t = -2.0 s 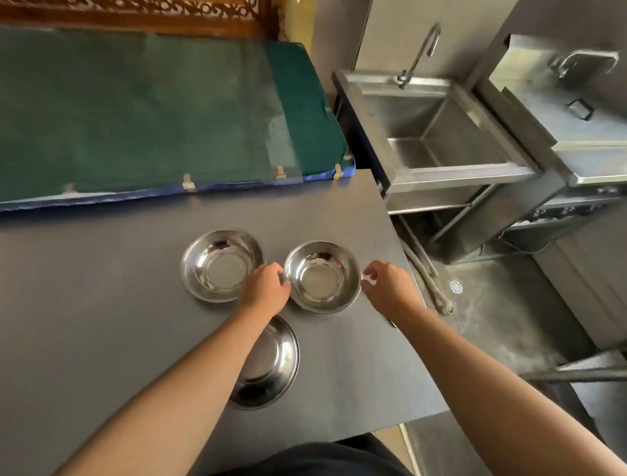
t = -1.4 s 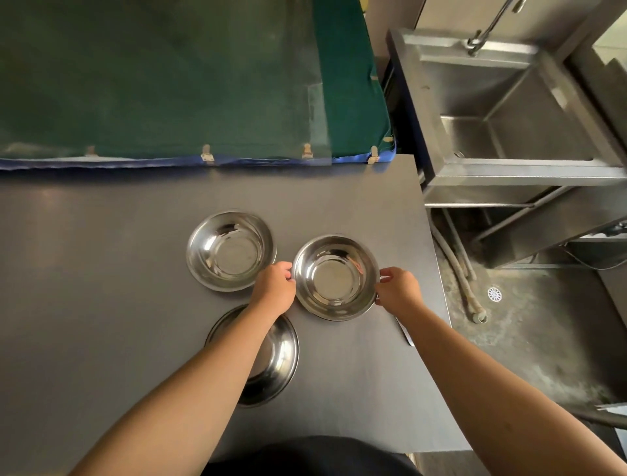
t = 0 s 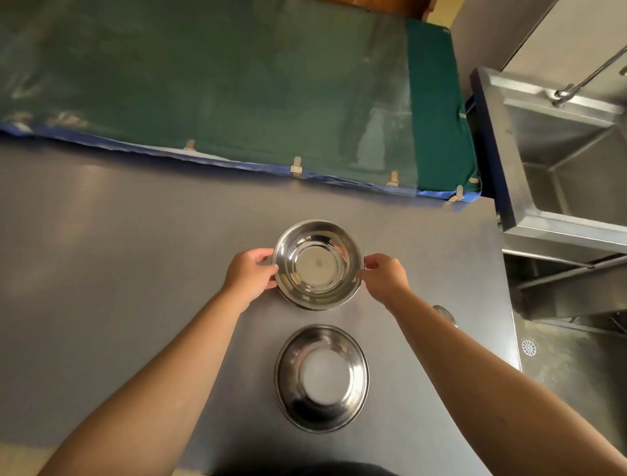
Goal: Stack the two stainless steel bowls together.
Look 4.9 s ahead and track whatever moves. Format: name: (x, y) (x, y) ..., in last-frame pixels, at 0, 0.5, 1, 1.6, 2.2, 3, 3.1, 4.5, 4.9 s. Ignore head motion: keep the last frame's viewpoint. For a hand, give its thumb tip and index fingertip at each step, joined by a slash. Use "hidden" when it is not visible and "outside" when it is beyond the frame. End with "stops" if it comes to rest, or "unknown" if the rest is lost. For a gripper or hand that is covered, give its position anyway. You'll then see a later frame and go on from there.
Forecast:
stainless steel bowl: (317, 264) (328, 273) (341, 279) (341, 279) (341, 279) (341, 279) (341, 279) hidden hidden
stainless steel bowl: (321, 378) (321, 378) (321, 378) (321, 372) (315, 376) (234, 321) (250, 294) (338, 277) (334, 277)
left hand: (273, 268)/(272, 250) (285, 277)/(286, 259) (293, 289)/(279, 281) (292, 348)/(282, 348) (287, 354)/(285, 365) (177, 324)/(172, 317) (195, 303)/(185, 286) (300, 276)/(298, 256) (295, 275)/(287, 253)
right hand: (361, 275)/(357, 271) (376, 291)/(364, 285) (380, 309)/(386, 302) (357, 371)/(366, 372) (360, 380)/(355, 384) (292, 320)/(285, 325) (305, 305)/(300, 291) (383, 287)/(383, 270) (378, 285)/(382, 270)

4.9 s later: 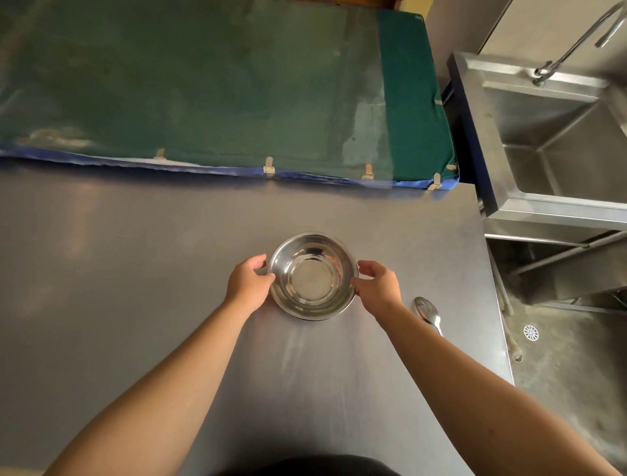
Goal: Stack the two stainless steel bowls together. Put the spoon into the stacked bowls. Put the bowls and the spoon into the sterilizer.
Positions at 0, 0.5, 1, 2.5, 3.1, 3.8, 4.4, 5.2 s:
stainless steel bowl: (312, 276) (325, 291) (359, 320) (361, 324) (360, 325) (360, 326) (361, 326) (423, 329)
metal spoon: (434, 322) (434, 322) (434, 322) (426, 312) (364, 331) (369, 331) (377, 337) (443, 348)
left hand: (270, 277)/(262, 255) (279, 296)/(294, 280) (314, 324)/(324, 302) (319, 333)/(315, 313) (318, 334)/(316, 313) (324, 317)/(317, 295) (316, 318)/(321, 298) (368, 307)/(378, 279)
right hand: (354, 281)/(359, 266) (371, 304)/(364, 287) (407, 335)/(403, 314) (441, 327)/(440, 325) (372, 335)/(378, 334) (394, 322)/(389, 315) (412, 338)/(404, 321) (490, 365)/(496, 344)

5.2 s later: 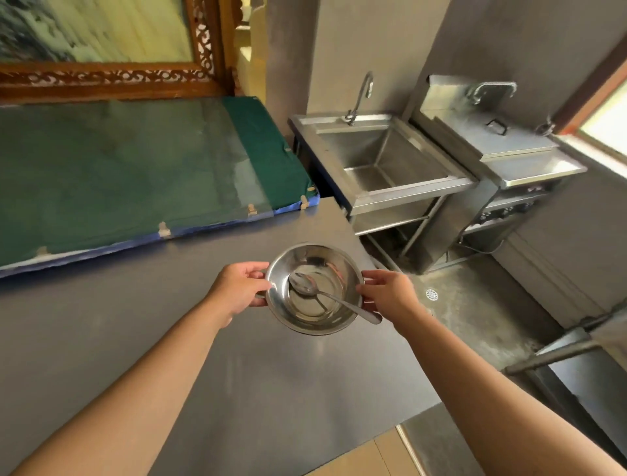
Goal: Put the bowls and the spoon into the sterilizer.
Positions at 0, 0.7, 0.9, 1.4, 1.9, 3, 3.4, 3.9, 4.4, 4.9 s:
stainless steel bowl: (313, 289) outside outside hidden hidden hidden hidden hidden hidden hidden
metal spoon: (331, 296) outside outside hidden hidden hidden hidden hidden hidden hidden
left hand: (271, 289)/(272, 269) outside outside outside unknown
right hand: (359, 291)/(359, 278) outside outside unknown

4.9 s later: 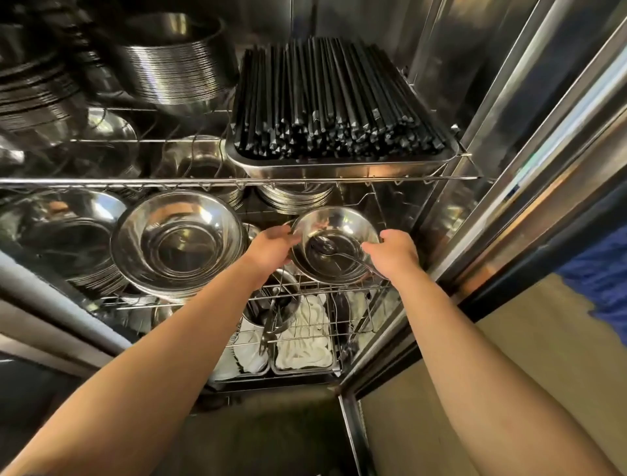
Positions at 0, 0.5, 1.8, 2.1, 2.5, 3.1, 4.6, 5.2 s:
stainless steel bowl: (335, 244) (333, 247) (333, 247) (333, 247) (333, 247) (333, 247) (323, 249) (301, 255)
metal spoon: (345, 255) (333, 254) (303, 334) (294, 314) hidden hidden hidden hidden
left hand: (303, 237)/(289, 231) (282, 305)/(274, 265) (255, 337)/(246, 289) (253, 336)/(246, 288) (252, 331)/(248, 285) (254, 331)/(250, 286) (324, 292)/(298, 241) (296, 295)/(273, 250)
right hand: (365, 243)/(373, 243) (352, 254)/(359, 244) (320, 340)/(315, 337) (315, 326)/(312, 327) (304, 312)/(296, 315) (291, 324)/(294, 318) (331, 296)/(360, 238) (312, 302)/(340, 243)

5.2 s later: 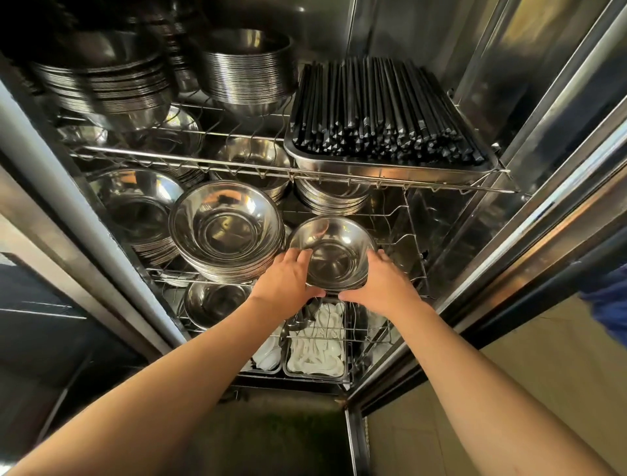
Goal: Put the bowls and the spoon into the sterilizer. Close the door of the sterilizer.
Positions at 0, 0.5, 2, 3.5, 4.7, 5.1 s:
glass sterilizer door with steel frame: (554, 358) (554, 358) (554, 358) hidden (198, 299) (201, 235)
left hand: (323, 289)/(306, 245) (323, 291)/(305, 257) (327, 351)/(321, 332) unknown
right hand: (337, 298)/(370, 247) (337, 296)/(366, 236) (386, 365)/(399, 363) unknown

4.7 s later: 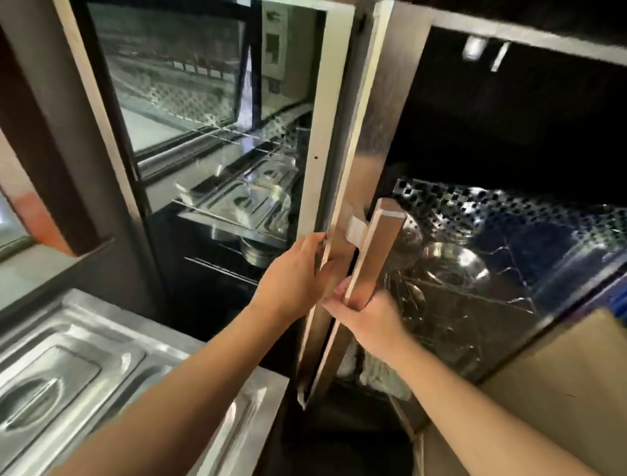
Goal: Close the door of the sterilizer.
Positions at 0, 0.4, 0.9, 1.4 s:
glass sterilizer door with steel frame: (480, 231) (455, 212) (451, 208) (439, 209)
left hand: (336, 259)/(325, 235) (316, 219)/(301, 191) (310, 225)/(298, 194) (314, 229)/(298, 196)
right hand: (324, 301)/(331, 304) (322, 252)/(330, 260) (324, 233)/(326, 230) (327, 229)/(325, 227)

